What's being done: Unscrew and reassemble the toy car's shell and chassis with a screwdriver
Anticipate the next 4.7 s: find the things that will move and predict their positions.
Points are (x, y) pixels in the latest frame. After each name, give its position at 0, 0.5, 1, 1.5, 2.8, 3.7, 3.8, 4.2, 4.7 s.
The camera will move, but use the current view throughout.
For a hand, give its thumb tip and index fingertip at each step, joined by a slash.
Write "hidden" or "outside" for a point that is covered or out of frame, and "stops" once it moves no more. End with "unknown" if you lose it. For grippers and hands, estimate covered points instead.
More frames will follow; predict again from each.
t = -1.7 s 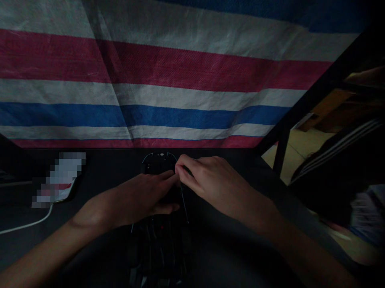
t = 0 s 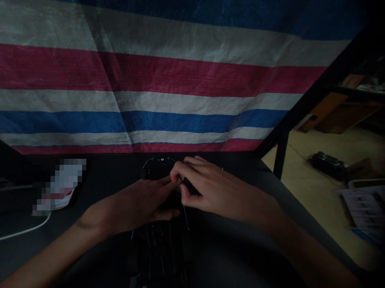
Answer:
black-handled screwdriver: (185, 186) (184, 182) (185, 179) (187, 190) (185, 174) (183, 187) (180, 180) (184, 182) (186, 187)
left hand: (177, 215)/(177, 201) (176, 215)/(179, 197) (178, 215)/(183, 194) (178, 214)/(179, 201) (178, 216)/(182, 193) (177, 214)/(175, 200) (178, 214)/(176, 198) stops
right hand: (185, 187)/(178, 189) (177, 183)/(178, 185) (178, 182)/(179, 182) (184, 191)/(181, 193) (179, 179)/(179, 172) (176, 188)/(166, 184) (174, 181)/(167, 176) (175, 187)/(174, 185) (178, 186)/(172, 181)

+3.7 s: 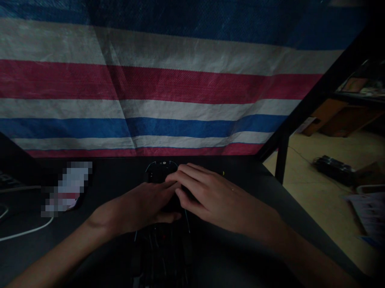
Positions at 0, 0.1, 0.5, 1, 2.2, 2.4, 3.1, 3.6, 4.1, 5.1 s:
left hand: (179, 218)/(176, 203) (180, 218)/(178, 202) (178, 217)/(181, 204) (178, 218)/(180, 202) (178, 218)/(187, 200) (178, 219)/(189, 195) (178, 220)/(185, 200) (178, 219)/(183, 205) (179, 220)/(183, 203) (179, 219)/(187, 196)
right hand: (178, 193)/(168, 188) (176, 186)/(169, 180) (176, 191)/(176, 189) (180, 191)/(174, 186) (184, 192)/(182, 189) (189, 192)/(184, 190) (181, 194)/(180, 191) (181, 190)/(180, 188) (180, 191)/(183, 189) (190, 195)/(181, 191)

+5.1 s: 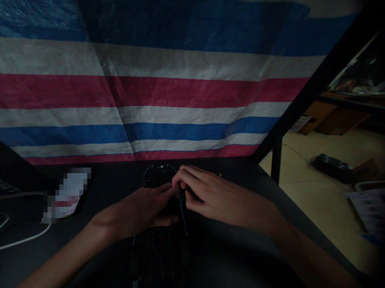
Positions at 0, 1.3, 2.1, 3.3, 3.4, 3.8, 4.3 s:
left hand: (177, 221)/(185, 198) (177, 220)/(181, 201) (177, 220)/(185, 198) (177, 220)/(182, 204) (177, 221)/(185, 200) (177, 221)/(187, 194) (176, 221)/(179, 205)

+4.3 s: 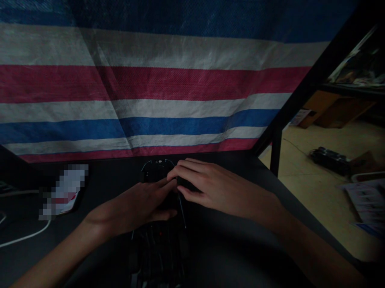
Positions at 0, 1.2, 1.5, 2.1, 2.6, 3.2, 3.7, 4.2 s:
black-handled screwdriver: (184, 185) (180, 183) (182, 187) (176, 190) (176, 187) (177, 188) (181, 190) (182, 184)
left hand: (175, 216)/(177, 200) (175, 214)/(176, 199) (173, 214)/(179, 196) (171, 214)/(177, 191) (172, 215)/(178, 192) (173, 210)/(177, 194) (176, 207)/(174, 194) (175, 207)/(177, 195)
right hand: (179, 189)/(170, 186) (184, 186)/(175, 179) (179, 183)/(173, 172) (173, 152)/(169, 167) (172, 189)/(164, 184) (170, 192)/(168, 187) (174, 190)/(172, 186) (176, 186)/(177, 182)

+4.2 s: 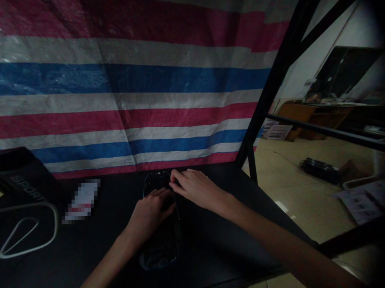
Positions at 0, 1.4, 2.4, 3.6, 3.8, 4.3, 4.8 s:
black and blue toy car: (161, 223) (163, 223) (161, 222) (163, 214) (163, 213) (160, 213) (161, 215)
black-handled screwdriver: (177, 184) (191, 182) (183, 203) (183, 198) (184, 197) (193, 193) (194, 191)
left hand: (173, 205)/(174, 197) (174, 205)/(175, 201) (174, 203)/(173, 200) (179, 192)/(177, 196) (180, 193)/(178, 196) (182, 200)/(177, 197) (180, 197)/(174, 199)
right hand: (173, 186)/(173, 183) (193, 181)/(190, 174) (184, 203)/(177, 196) (187, 203)/(178, 196) (190, 201)/(180, 192) (198, 193)/(190, 182) (199, 192)/(190, 181)

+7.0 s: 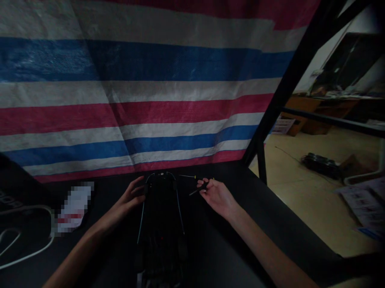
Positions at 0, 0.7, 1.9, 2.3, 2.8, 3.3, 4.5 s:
black and blue toy car: (161, 225) (164, 229) (160, 233) (163, 234) (162, 237) stops
black-handled screwdriver: hidden (140, 197) (136, 208) (140, 204) (136, 208) stops
left hand: (144, 194)/(144, 178) (142, 211)/(145, 188) (139, 215)/(145, 194) stops

